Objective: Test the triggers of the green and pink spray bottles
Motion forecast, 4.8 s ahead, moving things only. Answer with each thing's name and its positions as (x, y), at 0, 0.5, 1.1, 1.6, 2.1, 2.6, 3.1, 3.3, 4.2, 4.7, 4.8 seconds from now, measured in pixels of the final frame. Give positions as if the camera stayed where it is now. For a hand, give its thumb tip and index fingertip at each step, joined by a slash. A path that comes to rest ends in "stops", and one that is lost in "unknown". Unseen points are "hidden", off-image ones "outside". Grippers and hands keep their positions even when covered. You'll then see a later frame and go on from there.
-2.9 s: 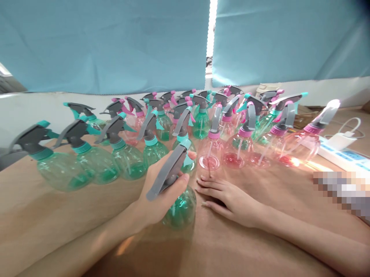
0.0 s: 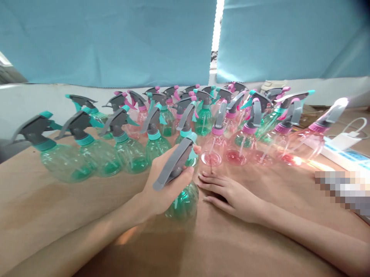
left hand: (189, 166)/(199, 151) (190, 168)/(199, 153) (191, 168)/(200, 151) (189, 170)/(200, 155) (188, 176)/(195, 169) (191, 170)/(202, 154) (191, 166)/(200, 150) stops

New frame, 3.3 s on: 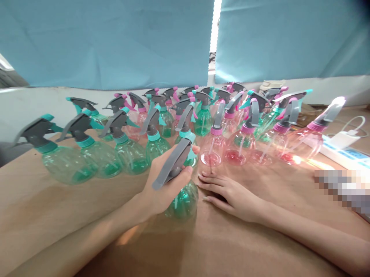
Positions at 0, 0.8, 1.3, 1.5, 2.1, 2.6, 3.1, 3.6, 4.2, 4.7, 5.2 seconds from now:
green spray bottle with grey head: (182, 189) (181, 189) (181, 189) (180, 190) (182, 189) (180, 194) (180, 195) (95, 241) outside (28, 175) (29, 176)
green spray bottle with grey head: (61, 159) (61, 159) (61, 159) (61, 159) (61, 159) (61, 159) (61, 159) (61, 159) (61, 159) (61, 159) (66, 171)
right hand: (206, 201)/(196, 185) (207, 201)/(196, 185) (207, 200)/(196, 185) (206, 200)/(196, 185) (207, 200)/(195, 185) (206, 200)/(195, 186) (214, 200)/(204, 193) (158, 194)/(156, 191) (43, 184)/(64, 158) (31, 175)/(63, 148) (32, 179)/(63, 158)

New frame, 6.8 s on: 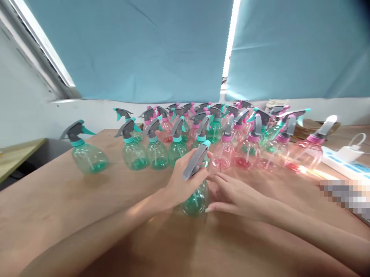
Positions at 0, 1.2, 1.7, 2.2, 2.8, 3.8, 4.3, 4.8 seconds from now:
green spray bottle with grey head: (195, 187) (190, 174) stops
left hand: (203, 169)/(211, 158) (198, 165)/(207, 150) (197, 164)/(200, 159) (196, 159)/(205, 146) (199, 161)/(206, 148) (196, 159)/(205, 149) (195, 162)/(201, 158) (196, 160)/(204, 153)
right hand: (207, 209)/(202, 180) (210, 199)/(202, 181) (210, 199)/(202, 182) (211, 198)/(202, 182) (211, 198)/(203, 181) (211, 194)/(203, 181) stops

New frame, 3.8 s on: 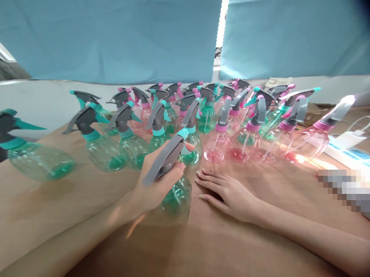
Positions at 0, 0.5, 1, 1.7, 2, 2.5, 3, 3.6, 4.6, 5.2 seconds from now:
left hand: (182, 162)/(194, 149) (180, 167)/(188, 161) (181, 164)/(192, 155) (183, 165)/(195, 146) (182, 165)/(194, 145) (183, 164)/(194, 144) (184, 166)/(197, 152) (185, 171)/(198, 155) (184, 169)/(198, 149) (182, 166)/(195, 150)

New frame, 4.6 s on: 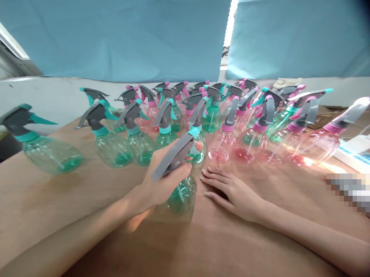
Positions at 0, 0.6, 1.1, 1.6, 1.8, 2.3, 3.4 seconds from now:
left hand: (190, 166)/(205, 147) (189, 164)/(202, 148) (190, 163)/(203, 148) (187, 168)/(197, 162) (190, 168)/(195, 164) (193, 169)/(203, 151) (193, 164)/(203, 142)

